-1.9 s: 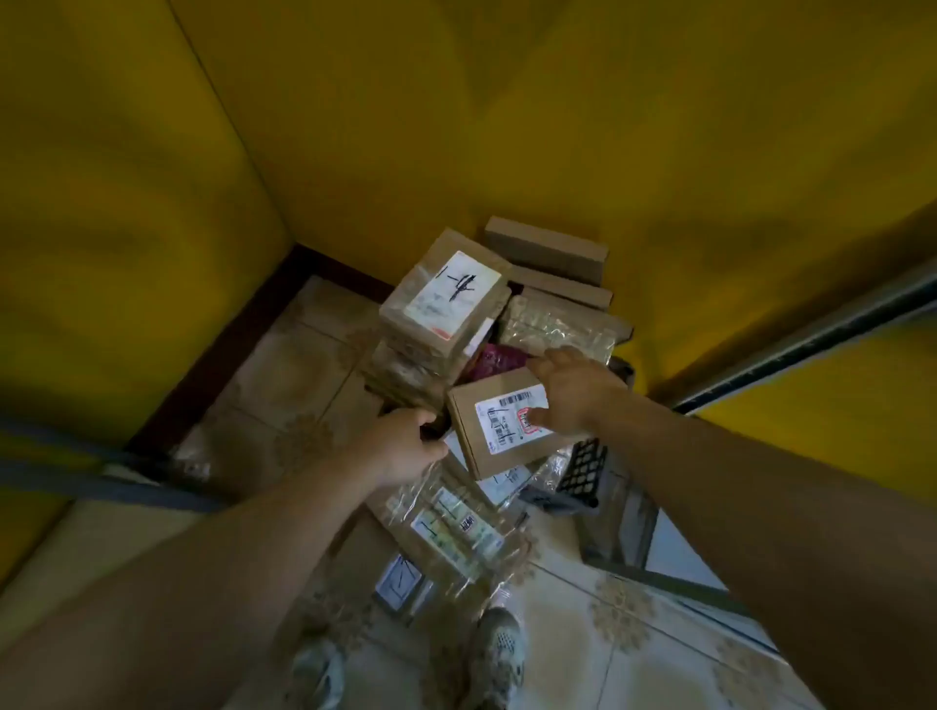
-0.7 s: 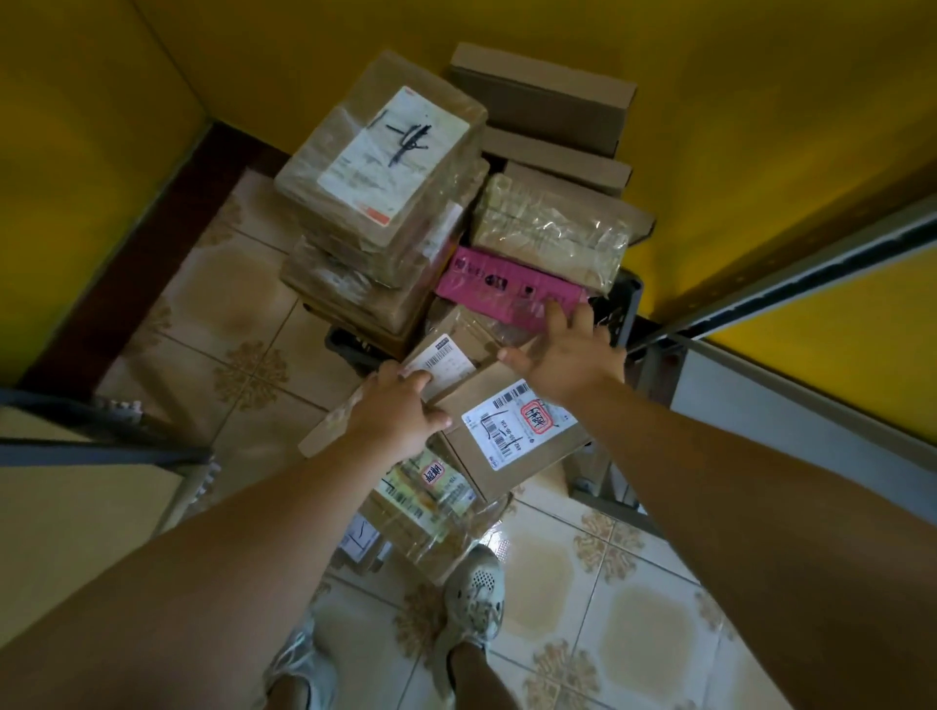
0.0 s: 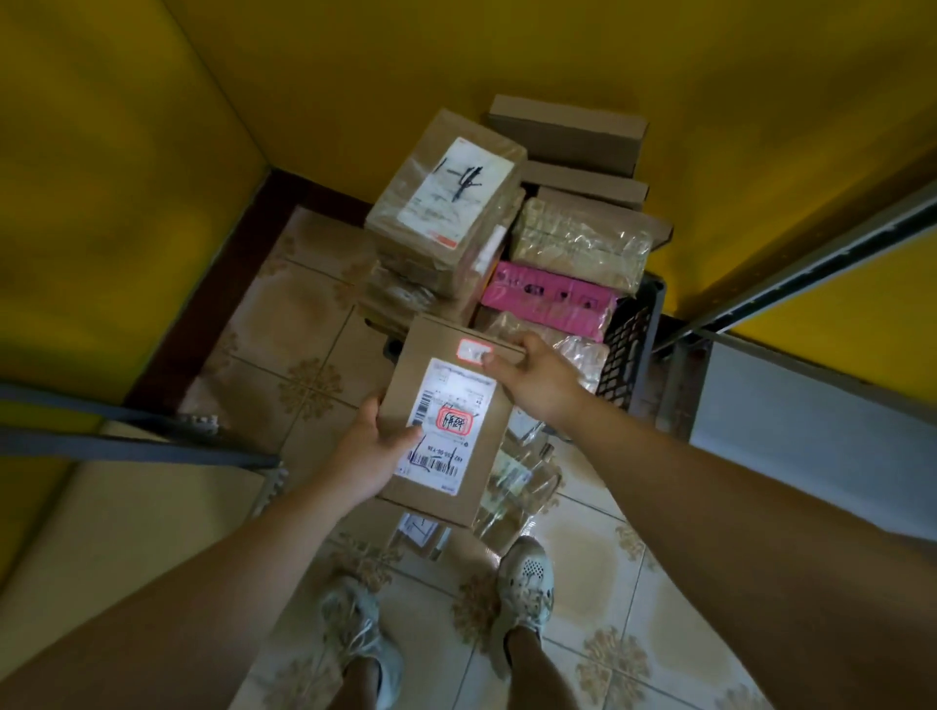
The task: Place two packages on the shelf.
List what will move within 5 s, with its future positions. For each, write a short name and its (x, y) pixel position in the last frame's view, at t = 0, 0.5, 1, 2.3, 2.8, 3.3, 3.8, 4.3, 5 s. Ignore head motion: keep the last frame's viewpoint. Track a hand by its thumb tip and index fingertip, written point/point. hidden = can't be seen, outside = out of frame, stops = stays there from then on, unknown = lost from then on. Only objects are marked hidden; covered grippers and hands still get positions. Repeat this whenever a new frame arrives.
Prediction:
flat brown box with white label and small red-bordered sticker: (444, 420) (376, 418) (401, 421) hidden hidden hidden hidden hidden outside
small taped cube box with handwritten white label: (527, 425) (504, 377) (515, 378) hidden hidden hidden hidden hidden outside
left hand: (423, 424)/(405, 397) (360, 432)/(347, 408) (386, 429)/(370, 404) unknown
right hand: (488, 349)/(506, 338) (511, 386)/(557, 333) (547, 353)/(555, 356) unknown

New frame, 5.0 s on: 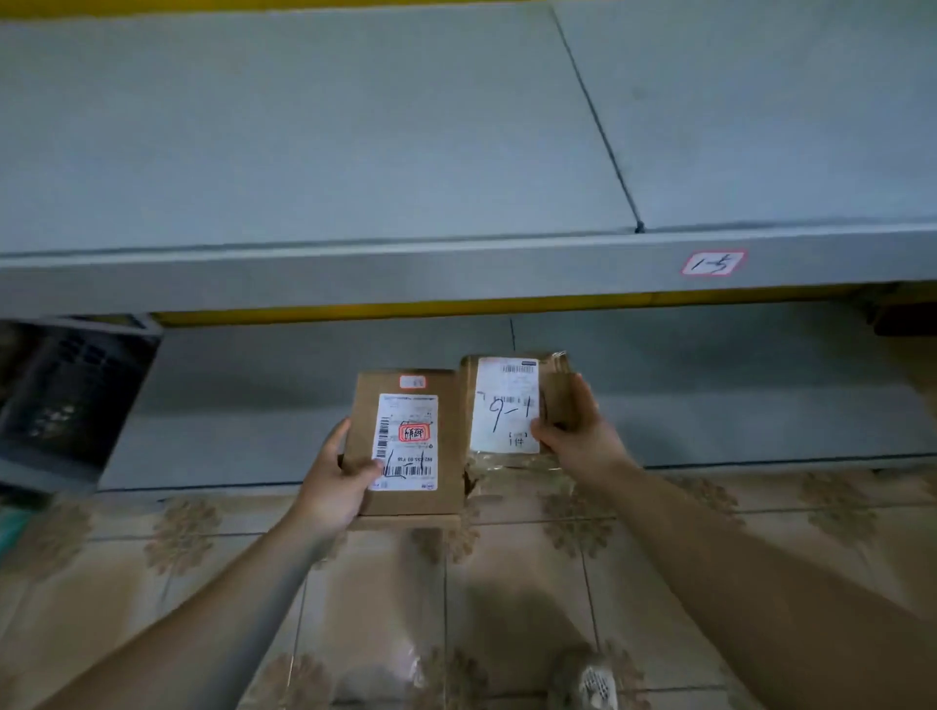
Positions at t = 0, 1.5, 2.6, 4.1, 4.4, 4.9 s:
flat brown box with white label and small red-bordered sticker: (407, 442) (392, 412) (390, 412) (563, 392) (574, 353) (578, 329)
small taped cube box with handwritten white label: (515, 417) (473, 353) (463, 320) stops
left hand: (380, 466)/(367, 418) (403, 415)/(385, 387) (403, 415)/(385, 386) (557, 408)/(559, 382) (560, 370)/(561, 346) (563, 348)/(565, 324)
right hand: (531, 422)/(567, 369) (460, 363)/(466, 339) (432, 327)/(448, 309) (613, 404)/(632, 382) stops

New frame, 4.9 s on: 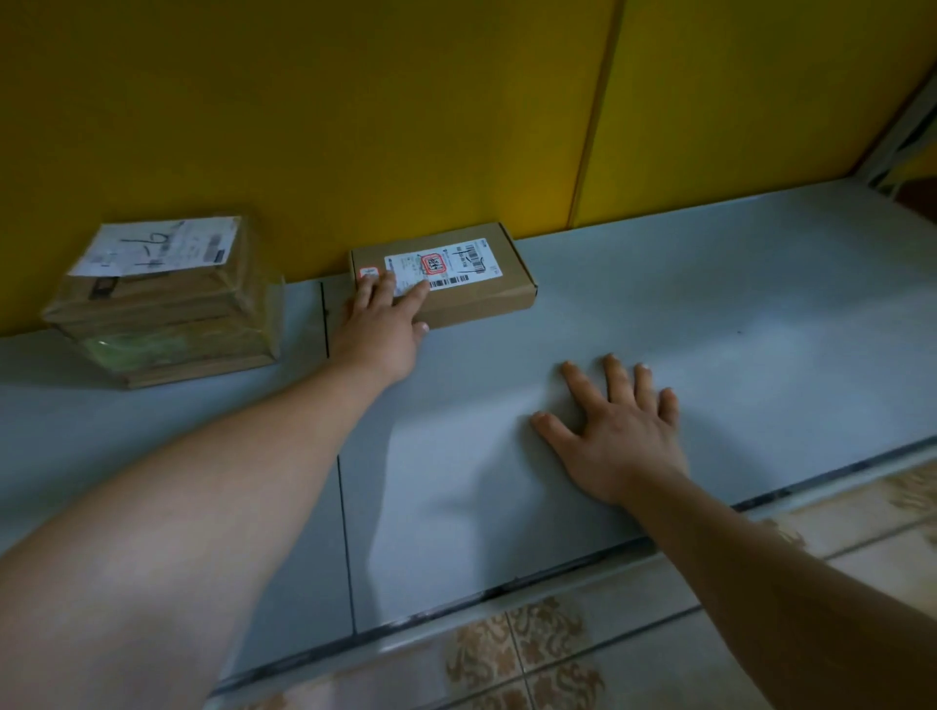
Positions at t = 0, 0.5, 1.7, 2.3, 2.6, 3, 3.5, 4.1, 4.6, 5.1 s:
left hand: (425, 319)/(420, 272) (355, 438)/(350, 367) unknown
right hand: (536, 409)/(567, 354) (535, 446)/(567, 396) unknown

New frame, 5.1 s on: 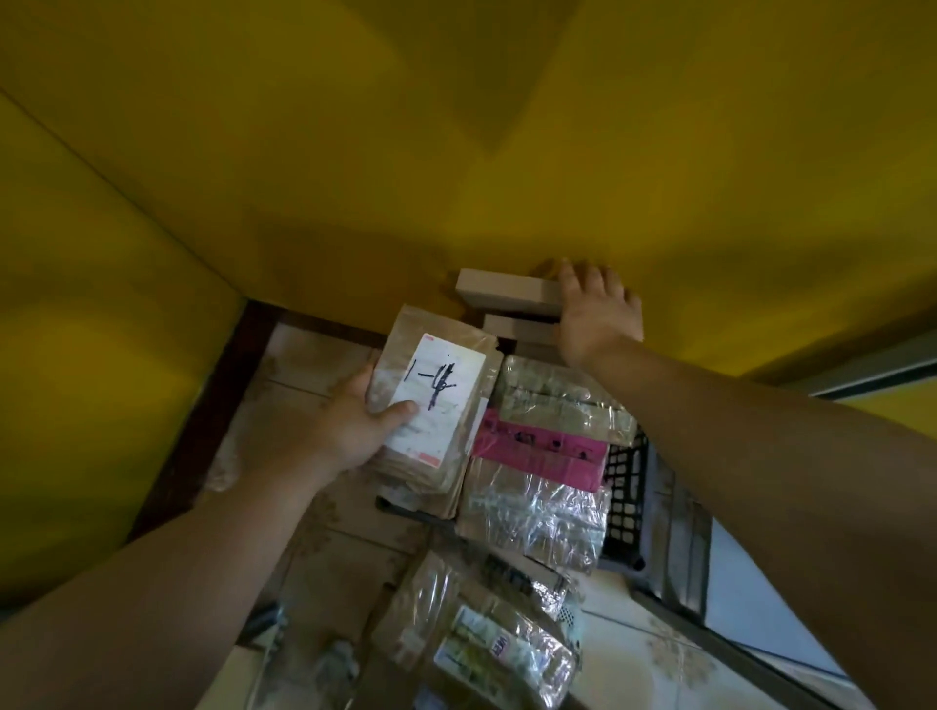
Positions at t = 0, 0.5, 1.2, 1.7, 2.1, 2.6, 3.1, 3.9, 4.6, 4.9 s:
taped brown box marked 1-4 in thick ink: (432, 395) (381, 347) (156, 303) hidden hidden hidden hidden hidden hidden hidden
flat brown box marked 1-5 with blue-lettered sticker: (527, 294) (516, 269) (356, 228) hidden hidden hidden hidden hidden hidden hidden
left hand: (416, 404)/(408, 376) (364, 355)/(343, 329) outside unknown
right hand: (570, 327)/(570, 255) (564, 300)/(565, 268) (247, 393)/(433, 275) unknown

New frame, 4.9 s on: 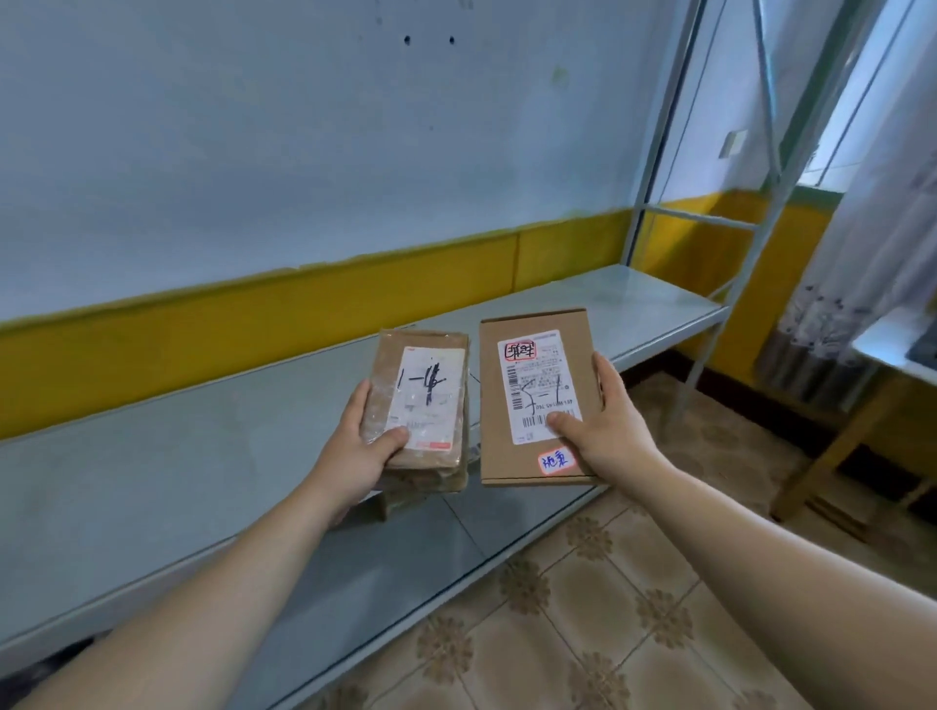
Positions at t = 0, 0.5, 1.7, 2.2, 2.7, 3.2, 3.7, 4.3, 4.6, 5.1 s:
taped brown box marked 1-4 in thick ink: (420, 405) (205, 475) (75, 471) (39, 439) (41, 421) (50, 422) stops
flat brown box marked 1-5 with blue-lettered sticker: (539, 397) (343, 419) (214, 441) (205, 442) (206, 443) (226, 437) (411, 345) (523, 287) (513, 299) (488, 324)
left hand: (401, 426)/(366, 376) (190, 494)/(122, 463) (96, 472)/(53, 442) (39, 442)/(25, 407) (59, 430)/(47, 393) (213, 457)/(209, 458) (384, 369)/(370, 342) (503, 300)/(492, 284) (497, 308)/(484, 295) (480, 333)/(466, 324)
right hand: (550, 417)/(595, 351) (351, 435)/(376, 366) (177, 463)/(205, 424) (175, 459)/(203, 419) (184, 455)/(243, 409) (240, 464)/(281, 454) (431, 372)/(463, 364) (544, 313)/(567, 310) (541, 313)/(555, 310) (525, 332)/(523, 322)

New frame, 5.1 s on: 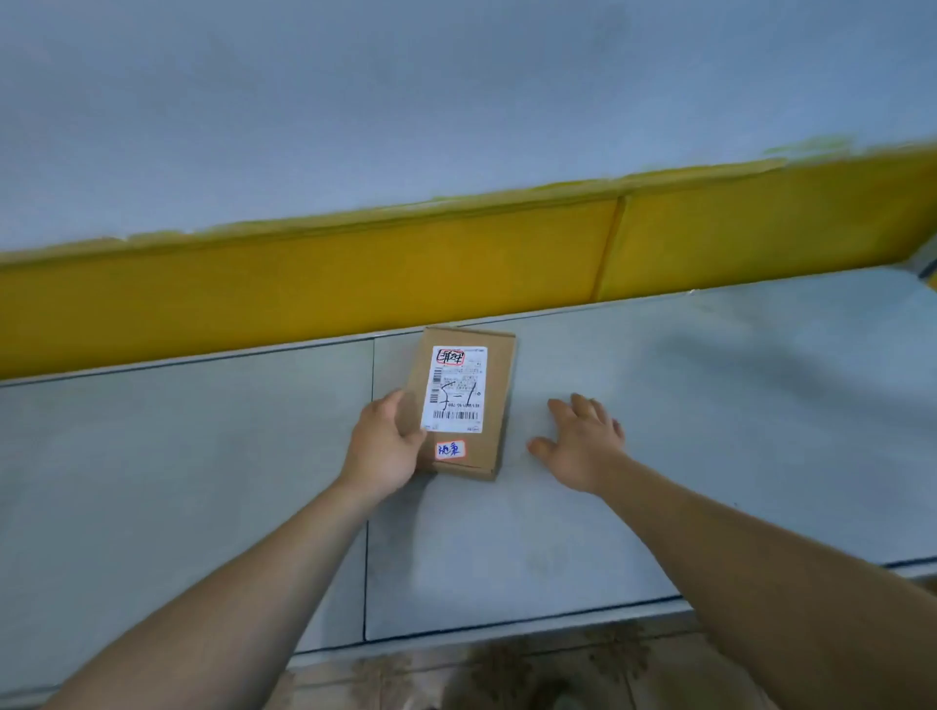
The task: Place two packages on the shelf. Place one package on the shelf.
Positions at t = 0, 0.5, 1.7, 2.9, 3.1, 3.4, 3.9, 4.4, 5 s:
flat brown box marked 1-5 with blue-lettered sticker: (458, 400) (453, 378) (464, 372) hidden hidden hidden hidden hidden hidden
left hand: (423, 423)/(415, 389) (475, 446)/(447, 387) (433, 428)/(449, 381) unknown

